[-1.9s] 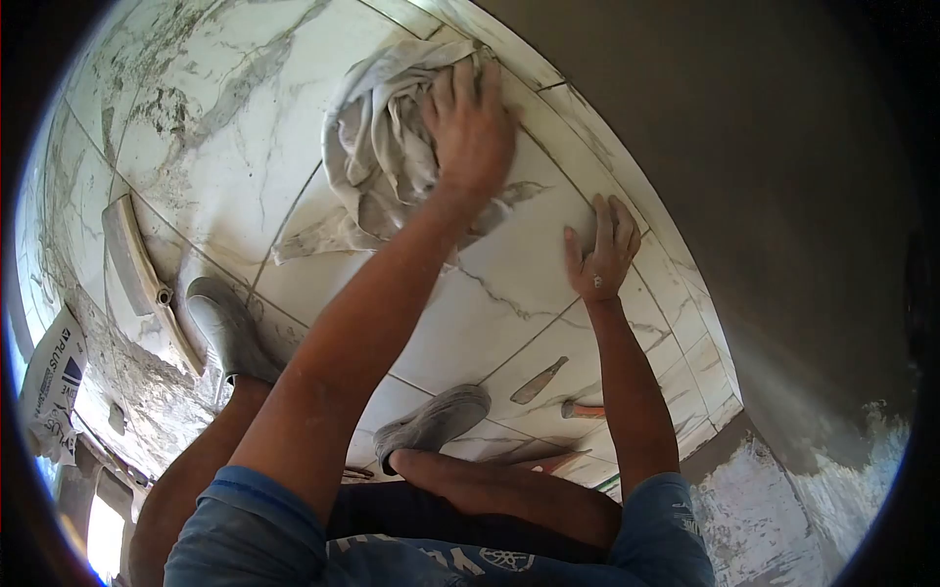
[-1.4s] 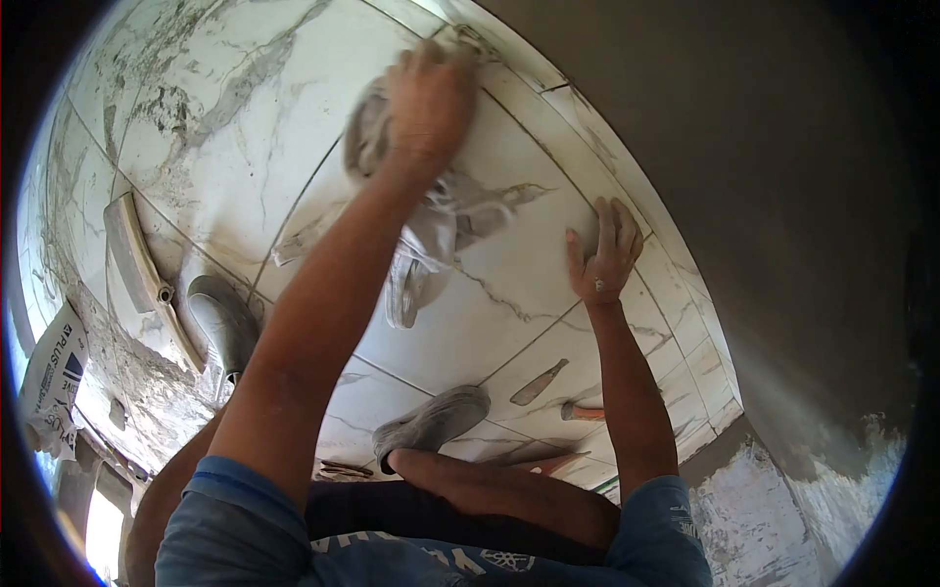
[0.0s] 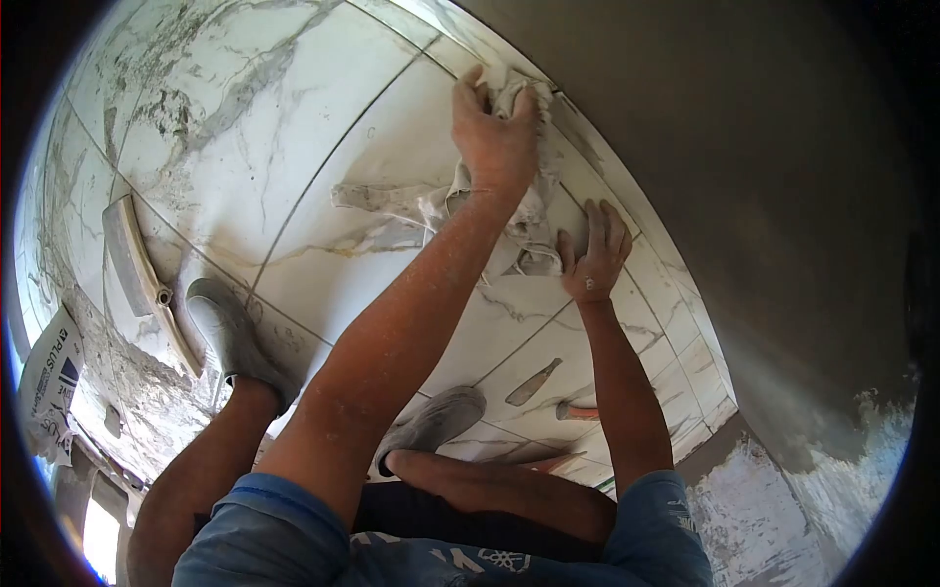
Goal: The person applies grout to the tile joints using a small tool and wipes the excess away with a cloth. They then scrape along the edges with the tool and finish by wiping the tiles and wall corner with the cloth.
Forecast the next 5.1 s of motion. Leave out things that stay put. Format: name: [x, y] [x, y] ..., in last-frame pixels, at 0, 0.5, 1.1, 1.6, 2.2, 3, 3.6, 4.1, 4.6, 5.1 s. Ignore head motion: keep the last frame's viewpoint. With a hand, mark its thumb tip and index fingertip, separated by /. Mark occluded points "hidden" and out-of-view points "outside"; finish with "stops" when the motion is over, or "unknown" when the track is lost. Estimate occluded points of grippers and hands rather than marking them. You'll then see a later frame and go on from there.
dirty white cloth: [485, 188] [475, 190] [476, 202] [485, 221] [522, 221] [479, 226] [481, 221] [491, 222] [492, 218] [569, 226]
left hand: [524, 87]/[499, 77] [560, 131]/[551, 95] [570, 140]/[551, 109] [593, 219]/[584, 192] [390, 131]/[431, 102] [370, 140]/[413, 93] [377, 145]/[419, 101] [377, 147]/[418, 102] [379, 144]/[419, 104] [378, 154]/[426, 108]
right hand: [563, 232]/[590, 202] [562, 232]/[590, 201] [559, 232]/[591, 202] [591, 233]/[608, 213] [638, 220]/[637, 221] [584, 162]/[584, 157] [585, 147]/[582, 143] [590, 162]/[589, 159] [586, 154]/[587, 152] [639, 253]/[643, 258]

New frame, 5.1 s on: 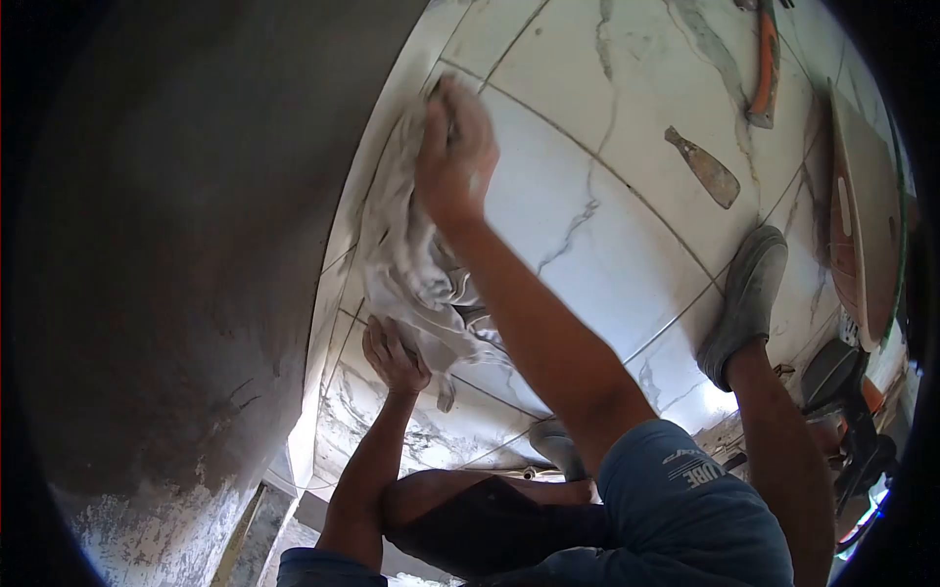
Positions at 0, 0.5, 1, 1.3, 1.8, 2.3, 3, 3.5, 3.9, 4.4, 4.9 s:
dirty white cloth: [411, 257] [460, 281] [453, 246] [445, 230] [474, 201] [480, 165] [479, 279] hidden hidden [580, 6] [423, 485]
left hand: [426, 350]/[388, 319] [425, 345]/[387, 318] [431, 350]/[387, 319] [427, 348]/[388, 318] [426, 348]/[388, 319] [425, 349]/[388, 321] [424, 349]/[386, 321] [421, 346]/[384, 320] [437, 369]/[395, 340] [475, 412]/[421, 382] [401, 502]/[366, 482]
right hand: [432, 109]/[443, 86] [367, 174]/[384, 124] [394, 120]/[408, 69] [435, 27]/outside [468, 9]/outside outside [453, 245]/[430, 204] unknown

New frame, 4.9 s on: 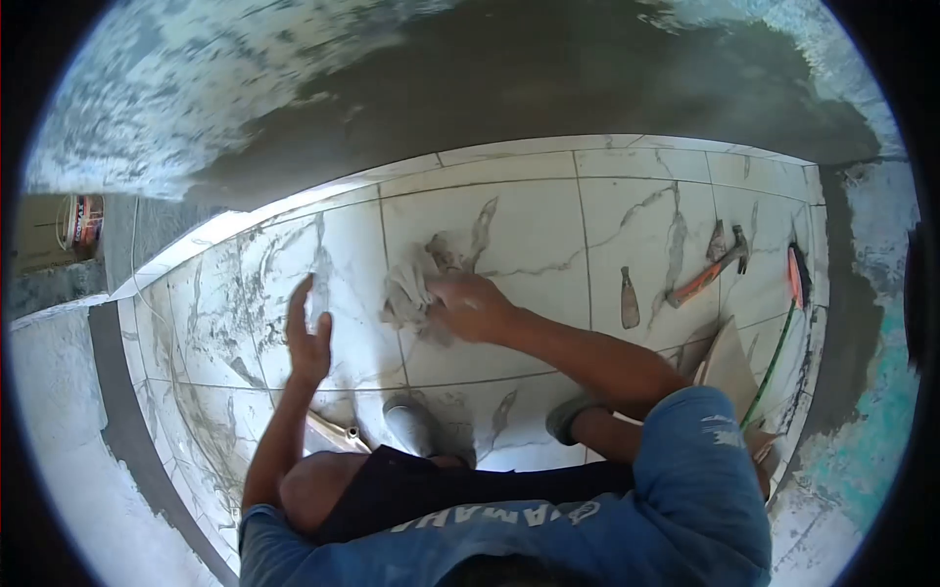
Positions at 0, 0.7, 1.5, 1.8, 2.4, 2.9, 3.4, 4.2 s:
dirty white cloth: [420, 286] [523, 340] [692, 179] [617, 168] [609, 205] [370, 314] [444, 361] [522, 349]
small gray grout spreader: [717, 242] [717, 242] [717, 242] [717, 242] [717, 242] [717, 242] [717, 242] [624, 179]
left hand: [329, 315]/[307, 280] [477, 381]/[491, 335] [385, 369]/[376, 346] [379, 368]/[373, 350] [345, 383]/[343, 366] [370, 341]/[340, 307] [367, 359]/[382, 335] [536, 210]/[506, 192]
right hand: [420, 303]/[423, 276] [508, 391]/[495, 356] [679, 171]/[699, 168] [587, 177]/[605, 157] [615, 194]/[603, 168] [384, 313]/[377, 289] [697, 249]/[705, 241] [623, 186]/[621, 178]

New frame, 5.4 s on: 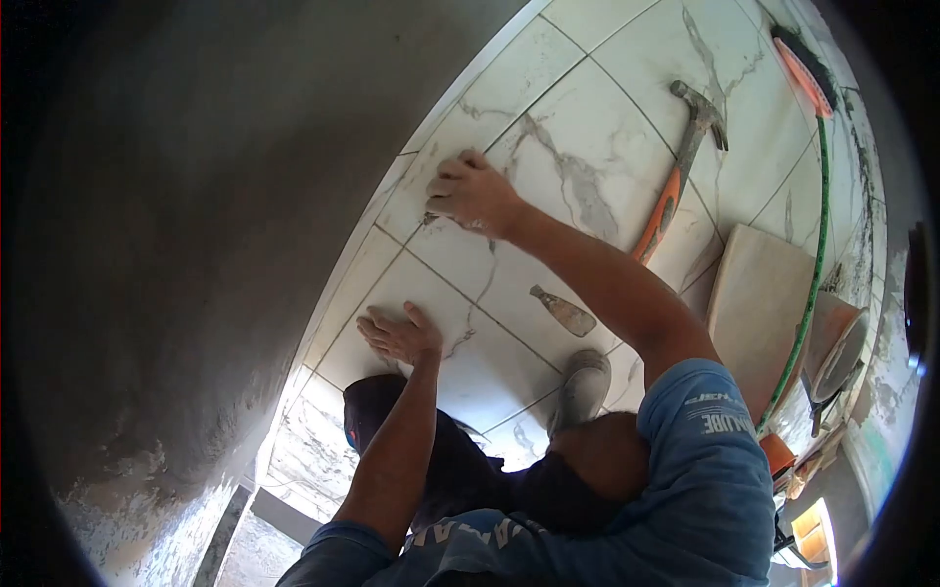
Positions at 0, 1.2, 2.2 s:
small gray grout spreader: [444, 195] [465, 158] [413, 184]
right hand: [458, 203]/[443, 201] [445, 191]/[440, 189] [437, 175]/[433, 164]

